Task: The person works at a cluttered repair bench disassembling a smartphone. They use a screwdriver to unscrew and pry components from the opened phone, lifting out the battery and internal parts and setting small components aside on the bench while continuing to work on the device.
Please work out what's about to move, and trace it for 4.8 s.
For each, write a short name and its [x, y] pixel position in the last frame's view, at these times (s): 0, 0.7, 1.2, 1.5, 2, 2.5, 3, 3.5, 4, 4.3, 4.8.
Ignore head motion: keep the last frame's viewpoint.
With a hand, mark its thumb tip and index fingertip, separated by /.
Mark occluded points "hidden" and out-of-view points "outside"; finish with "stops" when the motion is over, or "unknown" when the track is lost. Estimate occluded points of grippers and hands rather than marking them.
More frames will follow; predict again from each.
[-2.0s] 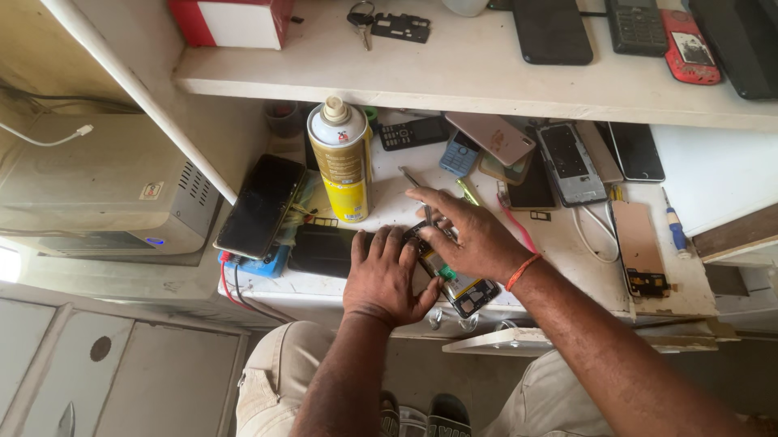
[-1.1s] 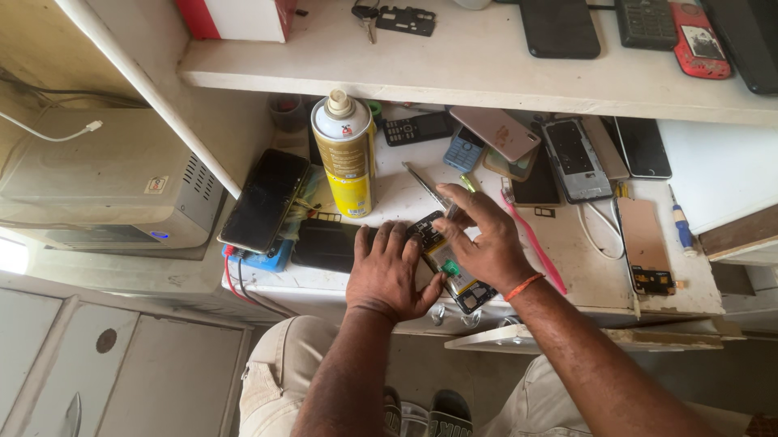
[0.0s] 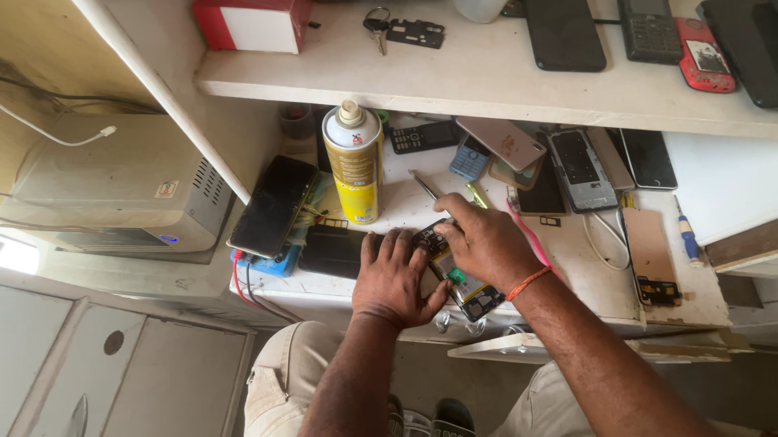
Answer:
silver precision screwdriver: hidden [568, 193] [538, 233] [534, 229] [542, 212] [466, 195] [519, 269] [514, 280] [500, 272] [552, 245] [556, 254]
opened smartphone with exposed battery: [458, 273] [458, 273] [458, 273] [458, 273] [458, 273] [458, 273] [458, 273] [474, 258] [466, 247] stops
long metal tweezers: [424, 186] [424, 186] [424, 186] [424, 186] [424, 186] [455, 184] [448, 189] stops
pink toothbrush: [530, 237] [530, 237] [530, 237] [530, 237] [549, 199] [570, 224] stops
left hand: [446, 286]/[422, 244] [446, 285]/[419, 248] [456, 281]/[431, 242] [461, 280]/[435, 241] [465, 278]/[437, 241] [464, 275]/[439, 238] [459, 273]/[433, 236] [465, 275]/[440, 229] [475, 281]/[439, 228] [465, 273]/[439, 228] [461, 275]/[442, 231]
right hand: [439, 229]/[442, 210] [552, 189]/[588, 156] [527, 239]/[536, 237] [529, 237]/[541, 241] [534, 215]/[549, 224] [464, 198]/[473, 199] [499, 278]/[511, 265] [494, 311]/[512, 265] [482, 295]/[499, 262] [544, 250]/[544, 241] [554, 255]/[554, 250]

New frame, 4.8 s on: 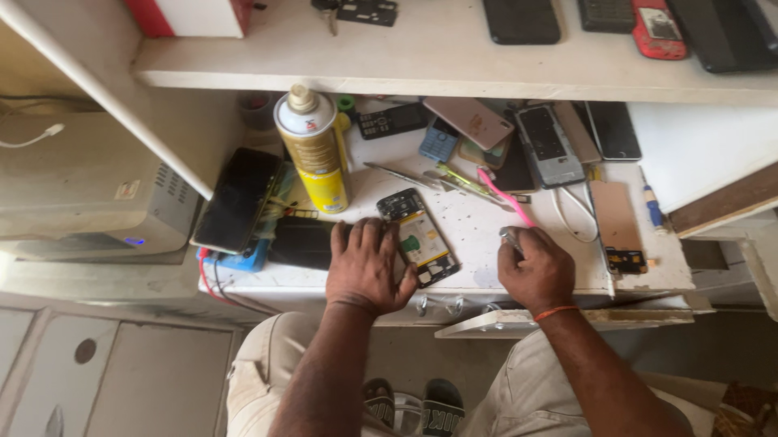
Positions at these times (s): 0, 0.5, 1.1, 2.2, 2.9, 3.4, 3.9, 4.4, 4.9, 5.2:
silver precision screwdriver: [511, 239] [510, 240] [452, 275] [538, 239] [474, 257] [475, 247] [499, 230] [527, 212] [463, 171] [444, 189]
left hand: [411, 268]/[389, 221] [412, 267]/[387, 220] [408, 270]/[401, 233] [408, 270]/[399, 237] [410, 273]/[399, 237] [409, 269]/[397, 231] [413, 267]/[401, 229] [412, 268]/[389, 216] [408, 271]/[383, 225] [406, 271]/[380, 227]
right hand: [508, 240]/[508, 234] [508, 240]/[507, 234] [466, 270]/[441, 253] [530, 241]/[517, 226] [474, 259]/[483, 263] [475, 249]/[488, 255] [492, 229]/[495, 221] [521, 208]/[497, 218] [444, 179]/[469, 148] [427, 196]/[464, 148]

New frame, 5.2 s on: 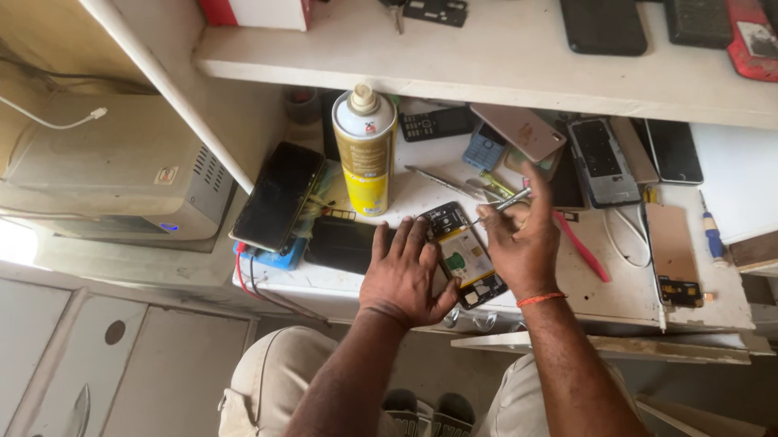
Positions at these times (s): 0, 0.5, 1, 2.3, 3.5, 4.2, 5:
silver precision screwdriver: [504, 204] [492, 209] [484, 211] [467, 214] [457, 209] [469, 211] [478, 210]
right hand: [484, 209]/[530, 163] [470, 218]/[505, 172] [461, 222]/[496, 174] [463, 225]/[464, 180] [445, 219]/[446, 183] [452, 223]/[463, 180] [469, 222]/[476, 178]

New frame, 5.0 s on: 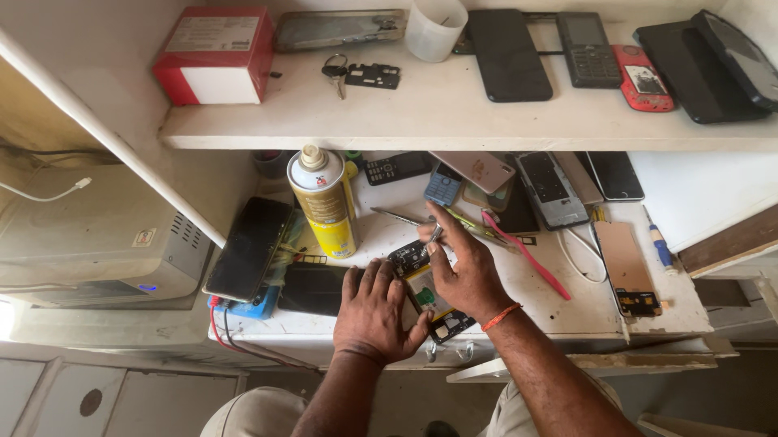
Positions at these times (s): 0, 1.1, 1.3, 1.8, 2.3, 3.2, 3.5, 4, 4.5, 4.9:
silver precision screwdriver: [435, 234] [435, 235] [431, 238] [435, 237] [436, 237] [465, 229] [464, 236] [462, 235] [461, 231] [429, 228]
right hand: [428, 247]/[429, 205] [428, 247]/[435, 203] [423, 248]/[430, 205] [429, 247]/[435, 201] [428, 249]/[436, 202] [467, 227]/[477, 192] [464, 235]/[470, 199] [460, 235]/[467, 199] [461, 233]/[472, 197] [426, 234]/[430, 199]

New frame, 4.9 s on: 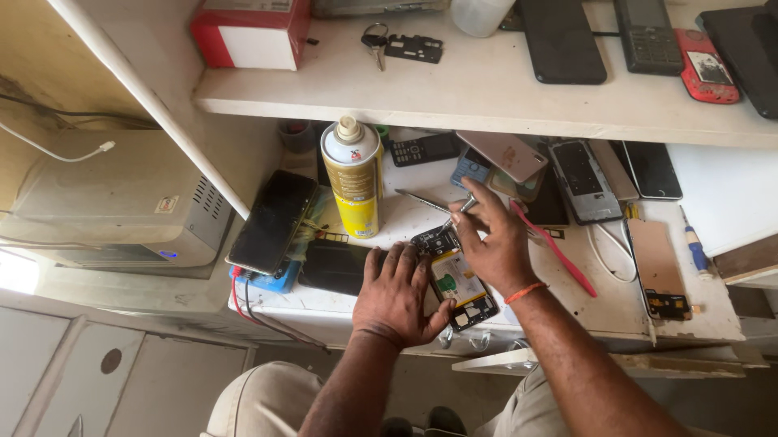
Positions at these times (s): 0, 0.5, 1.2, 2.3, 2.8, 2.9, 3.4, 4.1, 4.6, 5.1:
silver precision screwdriver: [461, 210] [450, 215] [453, 213] [453, 210] [393, 231] [393, 231] [384, 233] [479, 206] [463, 207] [457, 209]
right hand: [456, 217]/[464, 180] [443, 225]/[453, 189] [449, 223]/[448, 184] [444, 221]/[448, 182] [446, 239]/[427, 209] [432, 237]/[417, 216] [409, 226]/[402, 225] [466, 221]/[511, 170] [453, 221]/[473, 174] [447, 225]/[466, 177]

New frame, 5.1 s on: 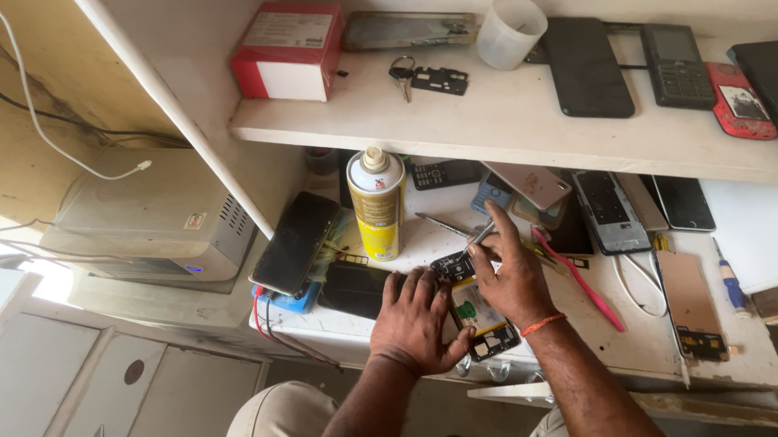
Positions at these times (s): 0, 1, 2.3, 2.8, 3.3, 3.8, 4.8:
right hand: [471, 250]/[490, 203] [464, 250]/[476, 207] [458, 249]/[470, 213] [461, 245]/[466, 210] stops

